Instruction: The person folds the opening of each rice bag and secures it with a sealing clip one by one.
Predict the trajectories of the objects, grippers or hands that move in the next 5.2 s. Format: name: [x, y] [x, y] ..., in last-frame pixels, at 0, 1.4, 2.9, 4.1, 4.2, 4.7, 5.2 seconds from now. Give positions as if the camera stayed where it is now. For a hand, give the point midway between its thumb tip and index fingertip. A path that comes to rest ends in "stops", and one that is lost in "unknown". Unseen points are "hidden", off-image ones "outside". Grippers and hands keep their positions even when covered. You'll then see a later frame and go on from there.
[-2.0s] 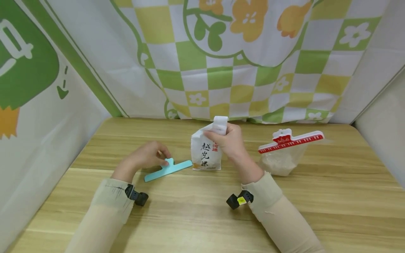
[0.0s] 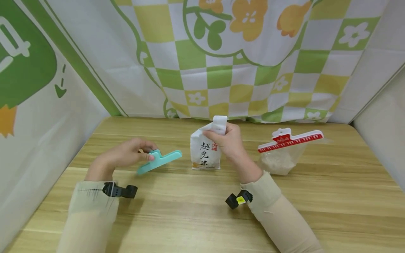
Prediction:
turquoise sealing clip: [159, 161] [173, 143] [182, 140] [187, 139] [187, 138] [189, 138] [196, 135]
left hand: [153, 156] [165, 139] [174, 137] [179, 135] [180, 135] [181, 133] [187, 130]

